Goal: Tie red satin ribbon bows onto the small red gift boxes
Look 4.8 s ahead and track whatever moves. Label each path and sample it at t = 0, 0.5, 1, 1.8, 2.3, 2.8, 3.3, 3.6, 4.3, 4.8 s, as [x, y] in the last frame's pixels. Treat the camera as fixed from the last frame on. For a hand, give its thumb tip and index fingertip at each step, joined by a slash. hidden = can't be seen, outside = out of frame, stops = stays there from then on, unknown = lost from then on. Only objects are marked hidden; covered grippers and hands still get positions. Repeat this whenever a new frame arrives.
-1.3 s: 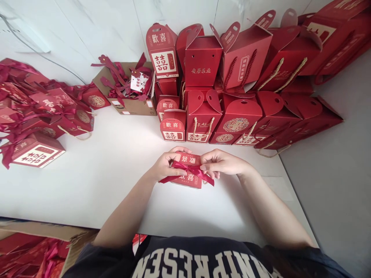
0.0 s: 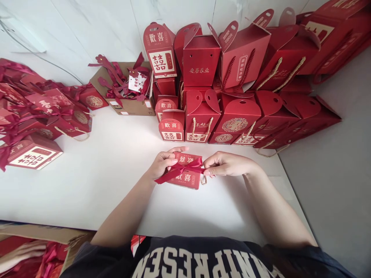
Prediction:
left hand: [179, 161]/[168, 170] [183, 175]/[179, 170] [184, 176]/[186, 166] [182, 176]/[184, 168] [179, 162]/[171, 170] [181, 162]/[169, 170] [166, 158]/[160, 168] [175, 176]/[171, 185] [172, 172]/[170, 179] [193, 162]/[192, 162]
right hand: [205, 174]/[206, 181] [210, 162]/[207, 161] [199, 168]/[206, 173] [203, 170]/[210, 173] [208, 170]/[217, 176] [209, 178]/[217, 182] [209, 150]/[206, 151] [202, 165]/[203, 165] [202, 160]/[209, 164] [201, 160]/[208, 169]

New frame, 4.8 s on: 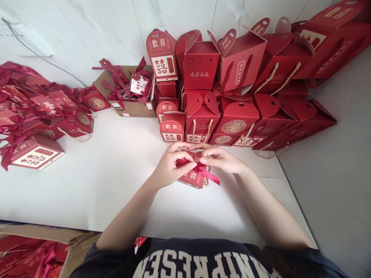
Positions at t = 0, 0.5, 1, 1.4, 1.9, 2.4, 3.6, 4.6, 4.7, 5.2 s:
small red gift box with satin bow: [192, 170] [194, 170] [193, 170] [191, 169] [191, 169] [192, 169] [192, 165] [189, 164] stops
left hand: [193, 163]/[193, 162] [194, 167]/[192, 167] [193, 166]/[192, 166] [175, 149]/[173, 154] [181, 159]/[171, 168] [181, 158]/[171, 168] [180, 159]/[171, 167] [176, 156]/[167, 165] [177, 156]/[167, 165] [178, 160]/[173, 153]
right hand: [201, 160]/[208, 169] [201, 158]/[208, 166] [203, 155]/[207, 164] [211, 146]/[210, 151] [202, 157]/[213, 164] [203, 153]/[209, 159] [203, 157]/[210, 164] [207, 165]/[216, 170] [207, 168]/[214, 172] [210, 156]/[209, 158]

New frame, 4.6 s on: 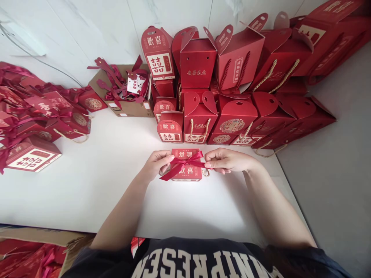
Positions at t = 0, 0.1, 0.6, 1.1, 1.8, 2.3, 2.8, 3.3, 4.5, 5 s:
left hand: [174, 156]/[165, 166] [175, 156]/[165, 166] [176, 160]/[171, 154] [171, 166]/[168, 175] [171, 170]/[166, 175] [186, 174]/[196, 167] [178, 159]/[180, 156] [180, 166]/[173, 169] [179, 160]/[169, 168] [180, 161]/[171, 169]
right hand: [205, 165]/[214, 170] [205, 168]/[213, 172] [208, 156]/[207, 158] [202, 166]/[204, 169] [204, 160]/[209, 165] [204, 156]/[204, 165] [206, 156]/[207, 160] [207, 150]/[210, 155] [210, 168]/[222, 173] [209, 169]/[212, 175]

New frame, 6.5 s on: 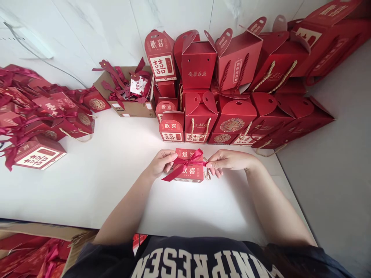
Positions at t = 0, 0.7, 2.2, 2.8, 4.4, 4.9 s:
small red gift box with satin bow: [189, 165] [188, 170] [163, 171] [91, 133] outside outside
left hand: [178, 155]/[170, 164] [180, 171]/[174, 170] [155, 186]/[165, 151] [117, 139]/[91, 134] [88, 115]/[67, 110] unknown
right hand: [208, 167]/[210, 177] [203, 156]/[200, 159] [203, 146]/[200, 149] stops

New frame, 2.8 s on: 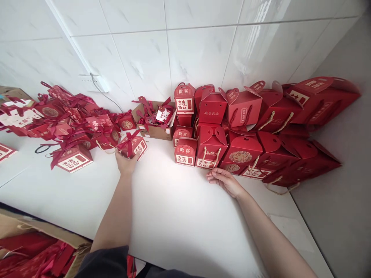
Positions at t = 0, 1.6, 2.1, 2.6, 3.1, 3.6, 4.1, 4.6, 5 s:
small red gift box with satin bow: [132, 147] [93, 132] stops
red satin ribbon strip: hidden hidden hidden hidden [160, 110] [177, 137] [207, 163] [215, 173] [213, 181]
left hand: [140, 153]/[121, 147] [127, 132]/[114, 127] unknown
right hand: [213, 173]/[211, 175] [213, 172]/[211, 174] [213, 171]/[211, 173] [213, 170]/[210, 173] [213, 170]/[210, 172] [207, 167]/[203, 169] [216, 155]/[210, 154] [216, 159]/[214, 157] [219, 157]/[213, 154]

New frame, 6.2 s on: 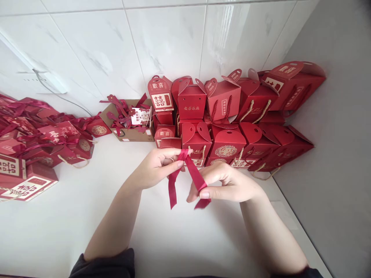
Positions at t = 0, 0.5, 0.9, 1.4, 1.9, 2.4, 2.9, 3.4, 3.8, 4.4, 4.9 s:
red satin ribbon strip: [185, 157] [193, 169] [189, 151] [189, 162] [185, 155] [184, 156] [187, 167] [186, 156] [190, 162] [204, 176] [192, 169]
left hand: [186, 163]/[193, 155] [192, 181]/[190, 195] [185, 169]/[197, 152] [188, 161]/[190, 170] [185, 159]/[194, 156] [182, 161]/[192, 151] [189, 174]/[187, 184] [177, 159]/[178, 173] [180, 153]/[190, 153] [197, 190]/[193, 209] [192, 163]/[181, 178]
right hand: [201, 198]/[189, 205] [201, 160]/[189, 164] [206, 166]/[196, 170] [194, 166]/[187, 151] [197, 157]/[187, 167] [188, 175]/[185, 184] [207, 170]/[193, 170] [193, 174]/[187, 178] [190, 189]/[186, 198] [207, 156]/[197, 157] [199, 158]/[201, 168]

